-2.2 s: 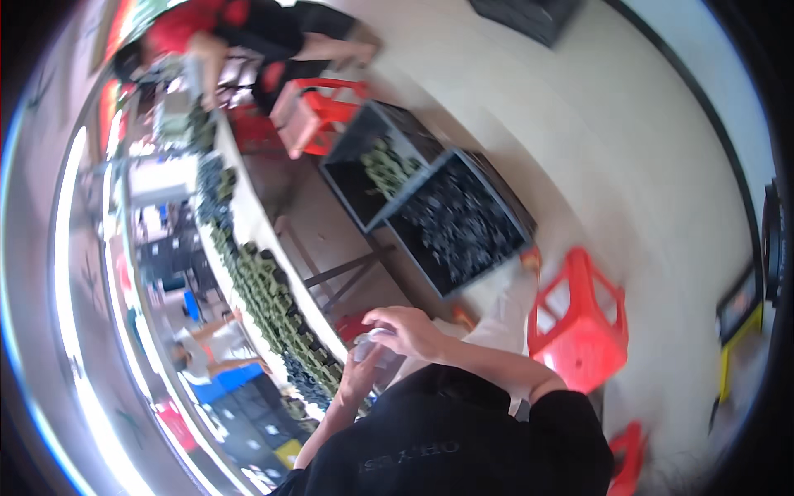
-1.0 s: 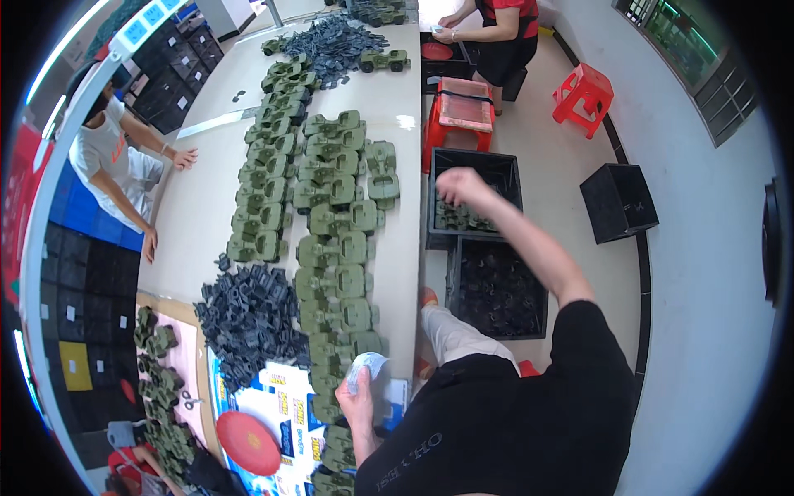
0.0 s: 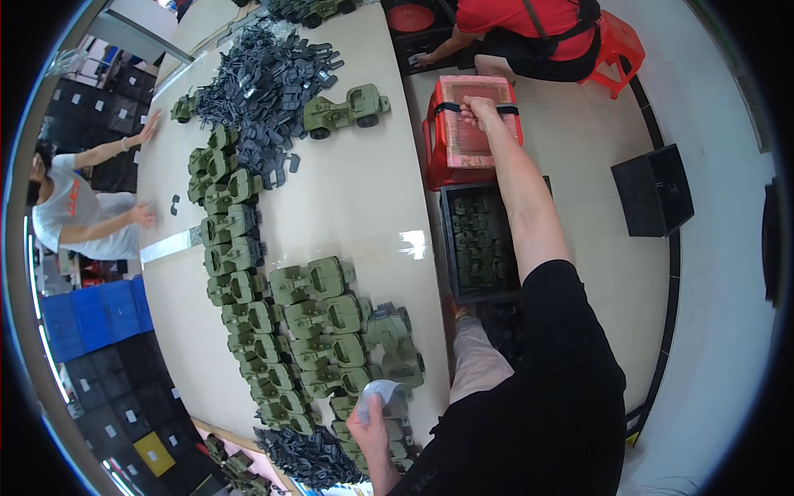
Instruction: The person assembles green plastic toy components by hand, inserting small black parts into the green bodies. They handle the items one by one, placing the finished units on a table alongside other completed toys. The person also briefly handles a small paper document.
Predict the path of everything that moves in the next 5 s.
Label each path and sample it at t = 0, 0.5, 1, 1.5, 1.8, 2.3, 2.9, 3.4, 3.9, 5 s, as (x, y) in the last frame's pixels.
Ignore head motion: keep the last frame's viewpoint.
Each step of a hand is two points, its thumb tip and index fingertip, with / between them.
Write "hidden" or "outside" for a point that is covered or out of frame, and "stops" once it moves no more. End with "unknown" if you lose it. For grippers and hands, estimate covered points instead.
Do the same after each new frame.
white paper slip with blue sticker: (376, 396) (363, 412) (372, 408) (376, 399) (377, 385) (358, 396) (323, 231) (330, 214) (327, 207) (232, 223)
white paper slip with pink sticker: (415, 55) (415, 55) (415, 55) (415, 55) (415, 55) (308, 18) (278, 132) (287, 141) (286, 143) (282, 158)
left hand: (373, 397)/(377, 391) (361, 415)/(363, 410) (368, 412)/(372, 408) (369, 406)/(374, 402) (369, 399)/(369, 393) (354, 404)/(355, 399) (308, 243)/(306, 232) (318, 222)/(313, 220) (319, 226)/(306, 213) (220, 212)/(235, 196)
right hand: (464, 97)/(461, 102) (451, 94)/(449, 98) (447, 86)/(445, 94) (442, 17)/(440, 34) outside (310, 28)/(307, 36) (271, 175)/(265, 184) (286, 179)/(270, 183) (277, 185)/(260, 184) (270, 189)/(264, 203)

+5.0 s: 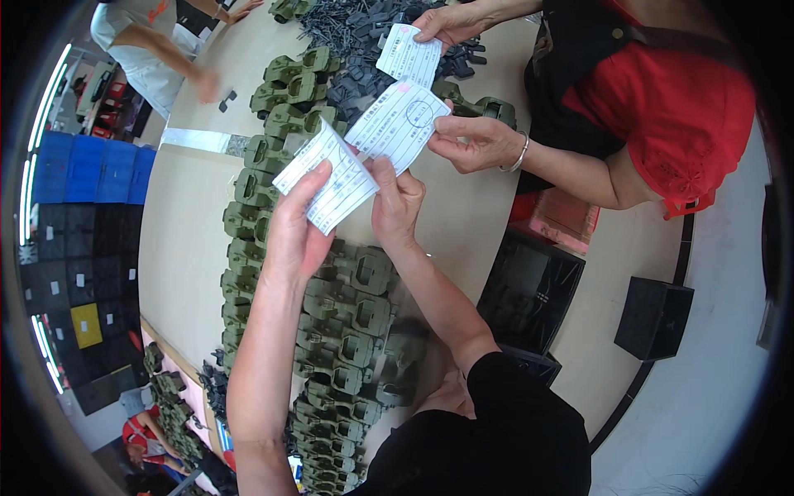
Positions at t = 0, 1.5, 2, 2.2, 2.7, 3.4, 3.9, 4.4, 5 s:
white paper slip with blue sticker: (325, 180) (355, 337) (350, 347) (350, 348) (354, 348) (353, 349) (344, 377) (334, 409) (350, 432)
white paper slip with pink sticker: (397, 126) (312, 154) (313, 152) (316, 150) (338, 133) (374, 96) (381, 66) (377, 43) hidden
left hand: (321, 162)/(340, 148) (355, 337)/(351, 307) (350, 347)/(345, 319) (350, 350)/(343, 320) (353, 348)/(360, 342) (354, 349)/(355, 331) (346, 376)/(336, 349) (334, 407)/(326, 380) (357, 433)/(351, 408)
right hand: (383, 161)/(365, 171) (371, 156)/(364, 151) (366, 155)/(358, 153) (363, 155)/(355, 152) (371, 146)/(363, 144) (383, 113)/(378, 111) (402, 100)/(406, 92) (386, 110)/(389, 102) unknown

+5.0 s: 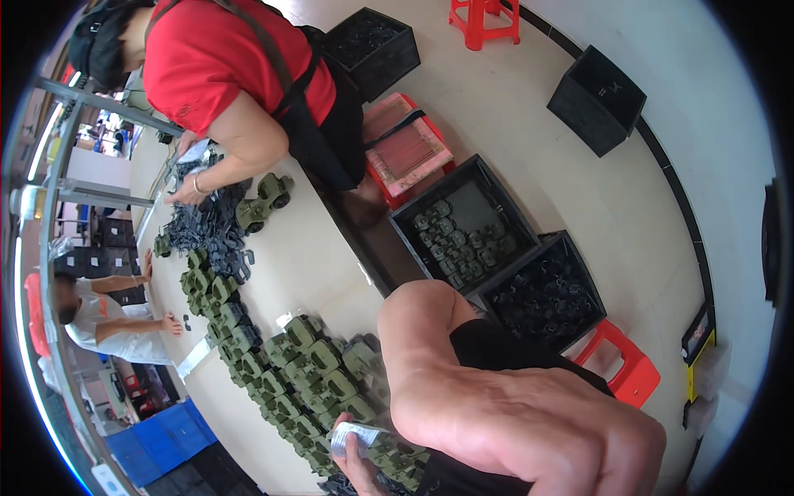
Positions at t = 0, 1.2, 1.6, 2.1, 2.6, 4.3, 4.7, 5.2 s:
white paper slip with blue sticker: (356, 436) (385, 454) (371, 451) (421, 485) outside outside outside outside
left hand: (355, 433)/(347, 419) (377, 455)/(375, 447) (368, 455)/(362, 446) (411, 488)/(406, 480) outside outside outside outside
right hand: outside (202, 227)/(201, 208) (93, 286)/(95, 258) unknown

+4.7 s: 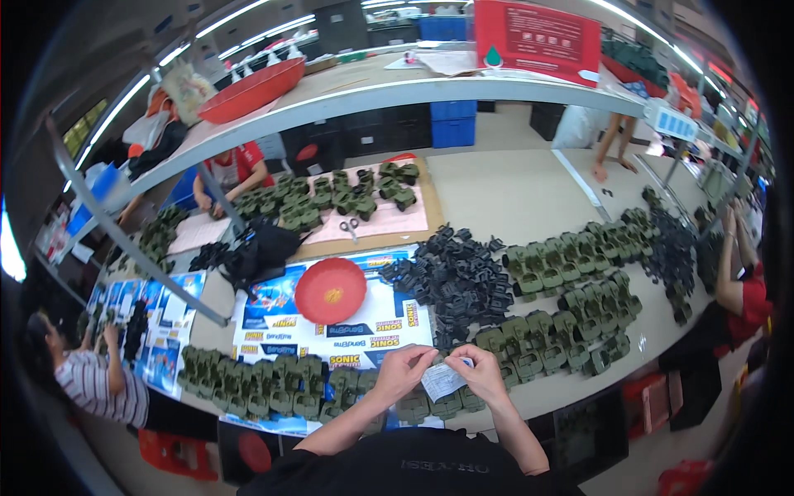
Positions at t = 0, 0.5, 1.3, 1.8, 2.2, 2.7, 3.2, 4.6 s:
white paper slip with blue sticker: (443, 379) (475, 365) (549, 215) (461, 129) (441, 123) (436, 124) (429, 120) (436, 124)
left hand: (435, 355)/(434, 351) (389, 366)/(393, 362) (376, 390)/(377, 388) (388, 396)/(389, 392) (383, 397)/(385, 393) (390, 393)/(392, 389) (393, 390)/(395, 386) (398, 392)/(398, 388)
right hand: (449, 361)/(452, 360) (489, 343)/(488, 343) (562, 178)/(558, 177) (461, 93)/(468, 96) (441, 88)/(453, 94) (430, 91)/(460, 102) (434, 70)/(494, 94) (478, 126)/(482, 123)

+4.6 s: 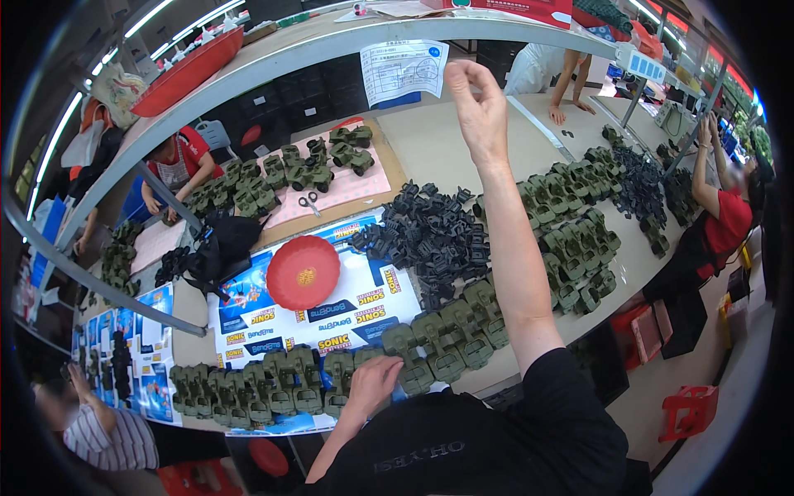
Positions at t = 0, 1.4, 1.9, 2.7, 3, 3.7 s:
left hand: (401, 366)/(400, 362) (404, 369)/(404, 364) (407, 368)/(406, 362) (396, 374)/(395, 369) (392, 377)/(388, 378) (352, 350)/(349, 346)
right hand: (454, 68)/(453, 67) (431, 57)/(442, 53) (406, 39)/(403, 26) (476, 131)/(473, 125) (454, 322)/(458, 327) (439, 344)/(443, 346)

